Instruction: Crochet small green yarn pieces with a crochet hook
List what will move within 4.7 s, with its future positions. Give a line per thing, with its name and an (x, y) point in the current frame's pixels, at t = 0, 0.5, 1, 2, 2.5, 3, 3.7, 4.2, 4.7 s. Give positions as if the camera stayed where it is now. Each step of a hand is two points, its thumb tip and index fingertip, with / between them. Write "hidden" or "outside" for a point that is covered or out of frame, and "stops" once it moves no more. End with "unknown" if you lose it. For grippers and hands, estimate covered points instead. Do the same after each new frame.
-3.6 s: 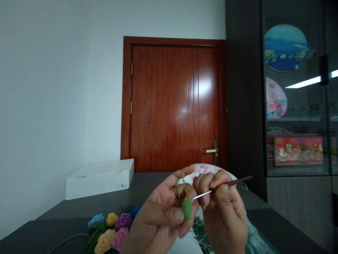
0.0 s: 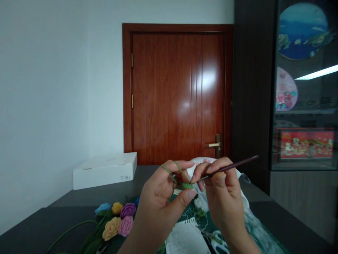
crochet hook with dark red handle: (226, 168) (226, 169) (227, 170) (237, 219) (198, 204) (203, 189) (208, 171) (235, 211) (232, 185)
small green crochet piece with yarn: (187, 186) (189, 188) (188, 189) (185, 187) (183, 185) (187, 184) (187, 188) (192, 195) (189, 196)
left hand: (197, 191)/(193, 168) (195, 191)/(195, 168) (192, 191)/(194, 169) (184, 188)/(198, 170) (190, 188)/(178, 160) (195, 188)/(178, 153) (197, 195)/(185, 156) (198, 208)/(202, 167) (193, 180)/(200, 167)
right hand: (218, 170)/(213, 175) (222, 170)/(213, 175) (223, 173)/(214, 177) (208, 214)/(201, 203) (197, 209)/(192, 211) unknown

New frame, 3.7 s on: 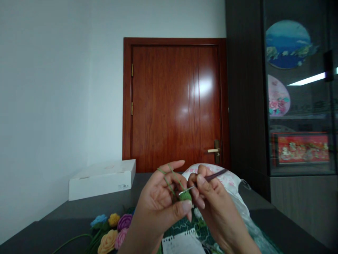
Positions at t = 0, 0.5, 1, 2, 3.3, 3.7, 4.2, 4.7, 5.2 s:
crochet hook with dark red handle: (206, 180) (231, 219) (228, 193) (245, 216) (219, 185) (220, 180) (225, 176) (238, 227) (238, 223)
small green crochet piece with yarn: (185, 197) (191, 204) (188, 206) (188, 205) (190, 198) (193, 197) (190, 199) (186, 197) (189, 194)
left hand: (195, 204)/(184, 165) (196, 217)/(200, 175) (191, 188)/(198, 175) (194, 207)/(199, 176) (198, 203)/(179, 159) (194, 196)/(187, 166) (193, 199)/(190, 177) (187, 198)/(191, 178) (193, 198)/(184, 170)
right hand: (199, 176)/(201, 188) (211, 212)/(208, 209) (224, 194)/(216, 198) (226, 211)/(219, 209) (201, 189)/(200, 188) (213, 182)/(209, 185) (221, 181)/(213, 182) (201, 206)/(197, 205) (207, 210)/(213, 212)

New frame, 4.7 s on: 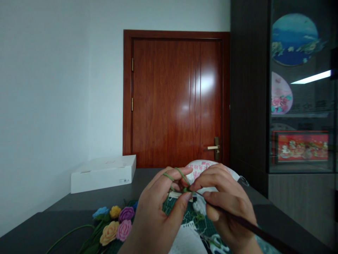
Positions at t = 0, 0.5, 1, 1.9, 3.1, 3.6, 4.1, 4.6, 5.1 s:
crochet hook with dark red handle: (238, 219) (237, 216) (201, 198) (201, 196) (222, 177) (230, 180) (199, 202) (206, 209) (214, 214)
small green crochet piece with yarn: (186, 191) (189, 188) (194, 189) (196, 195) (192, 194) (189, 194) (188, 192) (194, 196) (191, 187)
left hand: (187, 192)/(191, 173) (193, 191)/(185, 165) (195, 188)/(176, 151) (198, 193)/(191, 163) (201, 203)/(193, 171) (198, 202)/(191, 175) (195, 198)/(193, 179) (205, 208)/(192, 171) (197, 190)/(182, 156)
right hand: (201, 200)/(197, 199) (207, 204)/(213, 205) (200, 198)/(197, 206) (203, 197)/(200, 202) (212, 177)/(208, 182) (222, 184)/(215, 184) (205, 198)/(197, 199) (213, 208)/(207, 212) (203, 204)/(201, 204)

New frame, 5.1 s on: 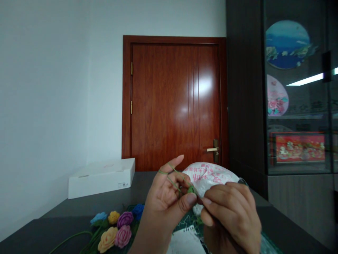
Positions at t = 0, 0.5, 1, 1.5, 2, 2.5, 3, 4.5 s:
crochet hook with dark red handle: (214, 217) (210, 175) (221, 179) (236, 201) (214, 177) (221, 178) (227, 178) (200, 216)
small green crochet piece with yarn: (191, 190) (193, 202) (191, 197) (197, 209) (192, 199) (189, 199) (188, 199) (185, 198)
left hand: (196, 193)/(182, 159) (197, 206)/(194, 175) (198, 204)/(190, 169) (198, 208)/(196, 170) (196, 201)/(193, 169) (199, 205)/(191, 172) (200, 206)/(190, 176) (198, 209)/(185, 179)
right hand: (202, 208)/(201, 208) (206, 168)/(206, 184) (205, 177)/(209, 189) (224, 202)/(219, 200) (209, 177)/(202, 187) (212, 181)/(207, 185) (220, 183)/(213, 185) (201, 212)/(199, 218)

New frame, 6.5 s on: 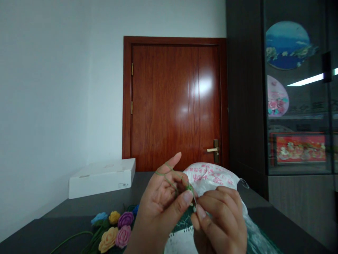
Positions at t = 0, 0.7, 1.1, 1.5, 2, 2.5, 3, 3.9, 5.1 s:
crochet hook with dark red handle: hidden (205, 178) (209, 181) (214, 185) (224, 185) (218, 185) (224, 189) (244, 215) (193, 202)
small green crochet piece with yarn: (190, 189) (188, 200) (187, 189) (187, 188) (189, 205) (192, 195) (190, 194) (186, 194) (188, 194)
left hand: (192, 192)/(180, 157) (190, 204)/(189, 176) (190, 190)/(181, 162) (191, 188)/(179, 161) (190, 200)/(196, 173) (201, 203)/(192, 175) (199, 200)/(190, 175) (193, 197)/(190, 180) (194, 195)/(183, 168)

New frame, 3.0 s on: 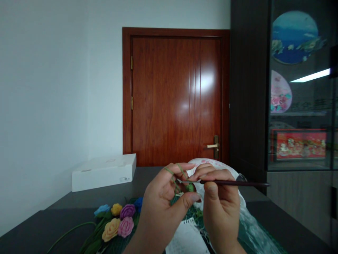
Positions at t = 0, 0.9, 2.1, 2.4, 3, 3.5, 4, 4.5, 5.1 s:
crochet hook with dark red handle: (224, 183) (244, 208) (194, 196) (235, 213) (209, 166) (227, 170) (223, 170) (226, 176) (227, 173)
left hand: (199, 193)/(191, 169) (193, 190)/(191, 174) (194, 189)/(183, 162) (196, 186)/(180, 153) (193, 184)/(192, 164) (188, 178)/(194, 166) (188, 178)/(195, 166) (191, 183)/(196, 168) (194, 187)/(192, 160)
right hand: (208, 179)/(203, 183) (207, 198)/(202, 195) (196, 196)/(190, 204) (205, 194)/(201, 193) (206, 161)/(203, 173) (218, 170)/(211, 175) (215, 168)/(208, 173) (216, 175)/(210, 178) (222, 172)/(213, 178)

